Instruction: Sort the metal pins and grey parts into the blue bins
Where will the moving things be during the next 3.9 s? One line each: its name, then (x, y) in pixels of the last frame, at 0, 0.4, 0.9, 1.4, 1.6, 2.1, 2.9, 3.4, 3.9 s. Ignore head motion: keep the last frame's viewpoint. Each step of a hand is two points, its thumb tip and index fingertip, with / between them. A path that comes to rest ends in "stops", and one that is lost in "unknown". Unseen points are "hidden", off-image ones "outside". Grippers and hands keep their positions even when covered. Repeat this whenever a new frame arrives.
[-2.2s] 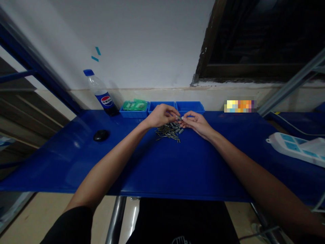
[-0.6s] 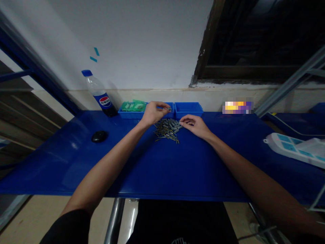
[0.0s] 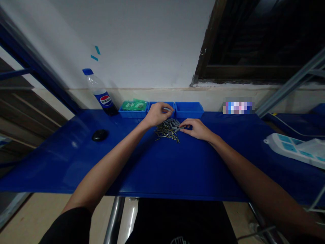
small grey plastic part: (180, 129) (181, 127) (182, 122) (180, 120) (176, 114) hidden hidden hidden hidden
small grey plastic part: hidden hidden hidden hidden hidden (177, 131) (182, 120) (179, 118) hidden
left hand: (171, 113)/(174, 112) (171, 114)/(175, 113) (174, 116)/(177, 114) (182, 121)/(183, 119) (175, 115)/(177, 113) (170, 111)/(172, 108) (179, 121)/(182, 118) (176, 118)/(178, 116) (169, 112)/(171, 109)
right hand: (180, 130)/(178, 129) (181, 130)/(179, 127) (182, 123)/(183, 120) (182, 118)/(182, 118) (180, 120)/(180, 120) (178, 132)/(176, 132) (182, 120)/(183, 119) (182, 118)/(181, 119) (179, 127)/(176, 125)

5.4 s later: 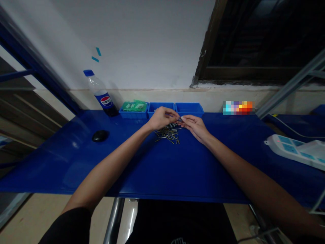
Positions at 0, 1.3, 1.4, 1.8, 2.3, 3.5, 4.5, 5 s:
small grey plastic part: hidden hidden hidden hidden hidden hidden (180, 119) (169, 111)
left hand: (176, 119)/(179, 118) (171, 112)/(173, 111) (171, 113)/(173, 111) (174, 116)/(177, 115) (176, 118)/(177, 117) (172, 114)/(176, 113) (177, 119)/(179, 117) (166, 109)/(168, 105)
right hand: (181, 118)/(180, 119) (180, 127)/(179, 125) (181, 126)/(179, 125) (182, 118)/(181, 119) (180, 119)/(181, 119) (178, 123)/(179, 120) (180, 120)/(182, 117) (176, 127)/(173, 123)

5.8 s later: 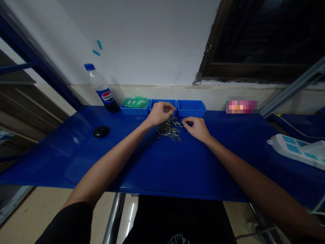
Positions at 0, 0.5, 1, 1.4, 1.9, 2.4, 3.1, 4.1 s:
small grey plastic part: (182, 122) (183, 122) (181, 118) (182, 117) (171, 108) hidden hidden hidden
left hand: (172, 111)/(176, 111) (172, 113)/(176, 112) (178, 118)/(181, 115) (177, 117)/(181, 116) (169, 107)/(170, 102) (172, 110)/(175, 107) (181, 121)/(183, 119) (171, 109)/(174, 105)
right hand: (184, 122)/(180, 123) (184, 123)/(180, 121) (183, 117)/(185, 113) (182, 117)/(182, 112) (179, 123)/(177, 126) (183, 123)/(181, 122) (183, 117)/(184, 115) (177, 127)/(176, 128)

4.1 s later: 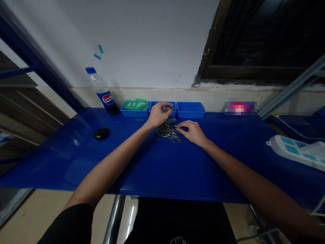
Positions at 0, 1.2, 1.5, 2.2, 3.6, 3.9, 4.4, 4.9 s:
small grey plastic part: (176, 128) (171, 109) hidden hidden hidden hidden hidden hidden
small grey plastic part: hidden hidden hidden hidden (179, 122) (171, 109) hidden hidden
left hand: (171, 110)/(173, 107) (172, 111)/(172, 108) (167, 116)/(171, 115) (165, 126)/(168, 128) (176, 124)/(179, 122) (168, 112)/(169, 107) (168, 122)/(174, 121) (167, 123)/(171, 123)
right hand: (177, 129)/(175, 130) (183, 115)/(182, 116) (183, 115)/(181, 116) (183, 115)/(181, 117) (178, 124)/(179, 122) (179, 122)/(179, 121) stops

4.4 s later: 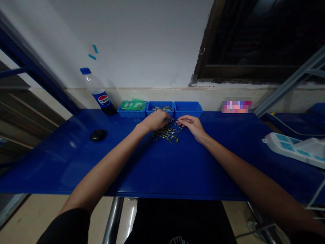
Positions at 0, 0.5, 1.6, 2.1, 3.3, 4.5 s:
small grey plastic part: hidden hidden (173, 121) (176, 121) (168, 109) hidden
left hand: (166, 122)/(172, 121) (165, 123)/(169, 123) (173, 122)/(172, 122) (174, 121)/(176, 122) (167, 109)/(169, 108) (164, 123)/(170, 120)

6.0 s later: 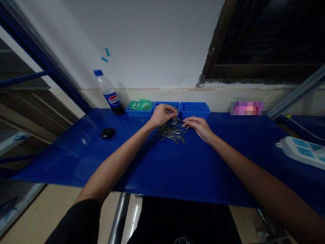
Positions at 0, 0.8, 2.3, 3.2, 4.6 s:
small grey plastic part: hidden hidden hidden (172, 119) (174, 109)
left hand: (177, 115)/(177, 114) (172, 120)/(177, 119) (162, 121)/(168, 121) (168, 120)/(173, 120) (174, 110)/(174, 110)

